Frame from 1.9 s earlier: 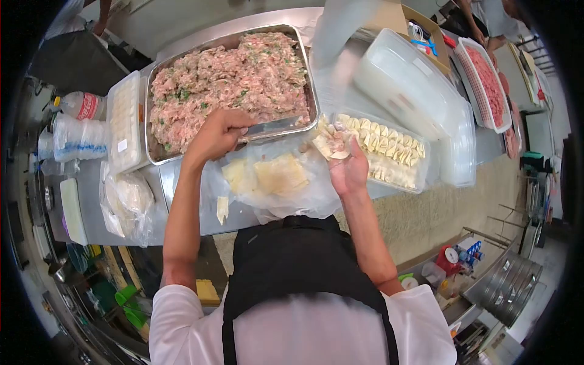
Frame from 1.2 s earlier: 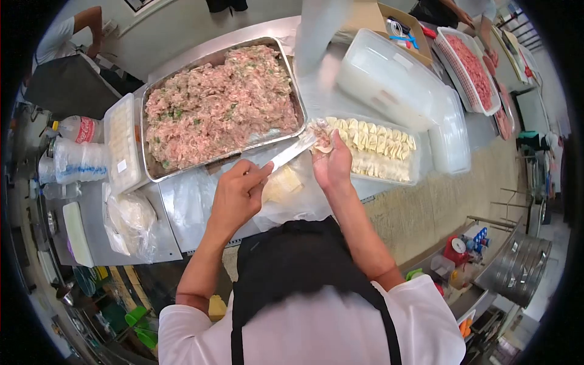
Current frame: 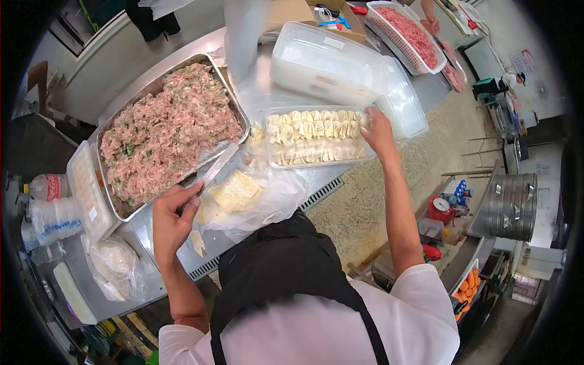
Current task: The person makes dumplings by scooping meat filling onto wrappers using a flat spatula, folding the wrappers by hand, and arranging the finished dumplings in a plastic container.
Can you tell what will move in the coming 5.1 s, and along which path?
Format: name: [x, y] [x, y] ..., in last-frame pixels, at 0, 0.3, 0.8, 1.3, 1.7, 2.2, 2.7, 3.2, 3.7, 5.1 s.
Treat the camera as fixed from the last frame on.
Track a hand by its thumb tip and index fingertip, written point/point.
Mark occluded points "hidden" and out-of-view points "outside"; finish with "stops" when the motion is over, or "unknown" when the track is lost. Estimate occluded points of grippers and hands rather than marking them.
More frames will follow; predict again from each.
flat metal spatula: [213, 172] [209, 172] [183, 186] [181, 202] [140, 263] [126, 224] [140, 208] [155, 192] [181, 171] [198, 162]
dumpling wrapper with filling: [236, 191] [236, 191] [236, 191] [227, 192] [245, 182] [271, 171] [269, 177] [251, 161] [211, 156] [229, 145]
left hand: [196, 203]/[199, 183] [194, 205]/[195, 186] [183, 210]/[177, 191] [181, 225]/[179, 212] [123, 239]/[115, 230] [130, 231]/[126, 218] [143, 211]/[146, 203] [140, 208]/[145, 199] [164, 198]/[168, 183] [183, 183]/[189, 169]
right hand: [361, 124]/[367, 113] [360, 131]/[365, 121] [256, 193]/[249, 185] [228, 195]/[230, 186] [248, 165]/[252, 165] [280, 150]/[265, 149] [284, 165]/[268, 157] [267, 147]/[243, 142] [223, 136]/[203, 137] [243, 127]/[223, 127]

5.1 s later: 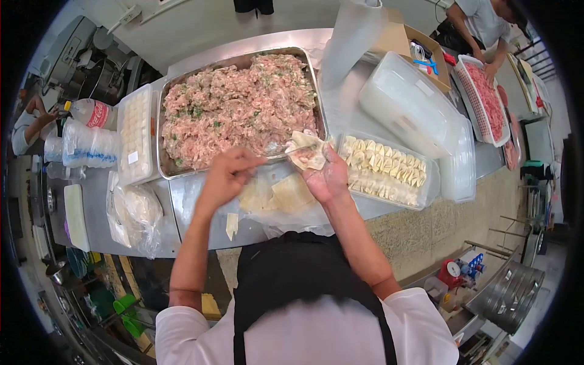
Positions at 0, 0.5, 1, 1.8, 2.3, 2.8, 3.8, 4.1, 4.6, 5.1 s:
flat metal spatula: [276, 158] [258, 165] [262, 153] [291, 158] [297, 169] [308, 175] [279, 177] [267, 172] [256, 168] [229, 170]
dumpling wrapper with filling: [308, 151] [332, 151] [334, 151] [332, 145] [320, 150] [323, 157] [337, 170] [369, 163] [357, 157] hidden
left hand: [252, 171]/[264, 161] [228, 182]/[249, 167] [234, 160]/[253, 149] [259, 190]/[270, 172] [274, 197]/[275, 174] [280, 198]/[295, 180] [250, 205]/[263, 188] [242, 199]/[251, 179] [233, 201]/[238, 181] [216, 195]/[217, 176]
right hand: [328, 141]/[307, 132] [348, 141]/[332, 132] [352, 142]/[335, 132] [350, 136]/[332, 126] [335, 139]/[318, 130] [344, 147]/[323, 137] [334, 170]/[333, 172] [366, 161]/[367, 168] [344, 169]/[358, 152] [299, 205]/[294, 199]

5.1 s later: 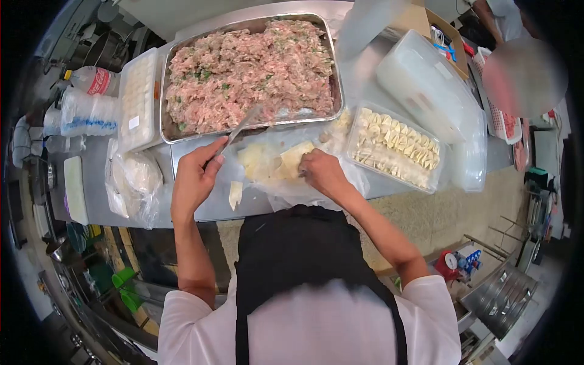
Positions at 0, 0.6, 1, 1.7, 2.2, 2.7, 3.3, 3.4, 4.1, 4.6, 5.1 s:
flat metal spatula: [236, 132] [253, 122] [252, 120] [283, 114] [255, 119] [262, 120] [306, 140] [314, 139] [257, 117] [256, 129] [254, 131]
dumpling wrapper with filling: [296, 159] [336, 149] [345, 150] [355, 131] [350, 129] [346, 127] [344, 120] [348, 120] [386, 144] [379, 152] [371, 149]
left hand: [221, 159]/[223, 137] [233, 118]/[234, 117] [229, 121]/[240, 118] [260, 117]/[272, 110] [226, 125]/[242, 117] [232, 129]/[246, 119] [279, 159]/[290, 149] [285, 162]/[295, 151] [224, 155]/[233, 136] [233, 162]/[239, 142] [231, 163]/[237, 142]
right hand: [309, 176]/[304, 169] [362, 139]/[338, 132] [364, 143]/[344, 132] [378, 130]/[360, 117] [371, 127]/[355, 112] [362, 124]/[345, 110] [353, 115]/[337, 103] [359, 117]/[343, 104] [361, 135]/[359, 134] [369, 153]/[379, 143] [353, 155]/[367, 151]

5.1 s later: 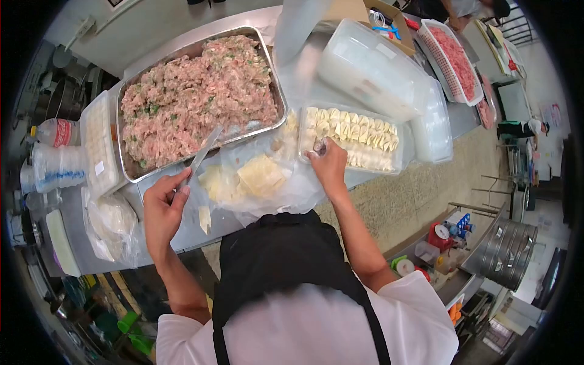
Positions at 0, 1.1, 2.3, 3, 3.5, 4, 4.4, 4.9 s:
flat metal spatula: [201, 156] [240, 157] [211, 142] [240, 151] [251, 152] [211, 148] [212, 152] [193, 158]
dumpling wrapper with filling: [261, 175] [258, 175] [299, 147] [279, 132] [272, 132] [333, 137] [332, 139] hidden
left hand: [187, 191]/[187, 170] [247, 182]/[243, 171] [186, 147]/[194, 141] [218, 177]/[226, 161] [231, 174]/[242, 161] [189, 184]/[195, 161] [194, 187]/[198, 164] [183, 189]/[183, 166]
right hand: [307, 155]/[320, 149] [260, 172]/[261, 173] [321, 136]/[299, 128] [293, 123]/[276, 119] [287, 130]/[269, 118] [325, 131]/[322, 136] [326, 141]/[334, 129] [311, 148]/[322, 133]

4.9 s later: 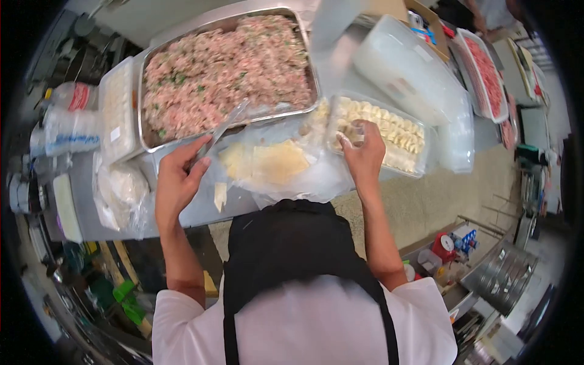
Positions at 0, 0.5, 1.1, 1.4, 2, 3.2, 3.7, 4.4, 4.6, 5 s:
flat metal spatula: [220, 131] [194, 133] [230, 121] [233, 119] [226, 114] [278, 133] [233, 104] [266, 140] [276, 135] [275, 138]
dumpling wrapper with filling: [279, 162] [267, 162] [322, 151] [318, 146] [315, 143] [309, 115] [301, 116] [289, 116] [295, 111] [300, 113]
left hand: [205, 163]/[208, 139] [173, 152]/[180, 137] [204, 124]/[209, 118] [205, 121]/[212, 115] [205, 122]/[214, 113] [248, 158]/[261, 143] [215, 136]/[223, 113] [247, 172]/[255, 148] [254, 168]/[262, 143] [251, 169]/[261, 144]
right hand: [342, 138]/[355, 125] [276, 163]/[275, 161] [344, 138]/[318, 126] [324, 147]/[314, 127] [330, 133]/[315, 125] [325, 105]/[309, 98] [317, 104]/[299, 98] [305, 102]/[284, 99] [313, 102]/[296, 94] [292, 137]/[297, 107]

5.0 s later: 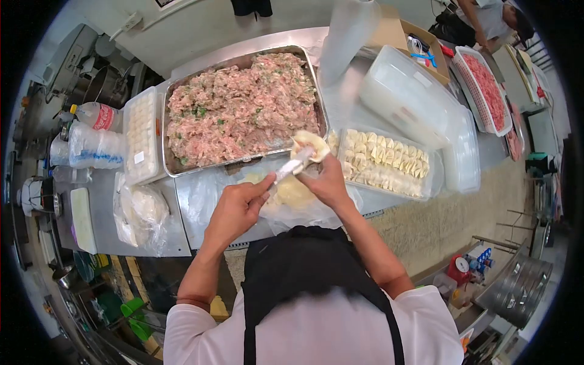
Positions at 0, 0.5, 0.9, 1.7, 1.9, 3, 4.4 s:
flat metal spatula: [287, 169] [253, 157] [257, 158] [233, 165] [197, 170] [253, 153] [293, 163]
dumpling wrapper with filling: [309, 146] [400, 158] [380, 164] hidden hidden hidden hidden
dumpling wrapper with filling: [294, 192] [294, 192] [294, 192] [288, 185] [286, 186] [324, 161] [319, 144]
left hand: [267, 196]/[275, 174] [234, 189]/[236, 165] [240, 187]/[242, 165] [222, 192]/[222, 171] [187, 186]/[191, 171] [232, 154]/[237, 152] [271, 183]/[282, 168]
right hand: [303, 168]/[307, 141] [392, 149]/[389, 150] [370, 165]/[382, 154] [290, 199]/[291, 194] [290, 194]/[293, 191] [341, 157]/[320, 144] [310, 160]/[313, 137]

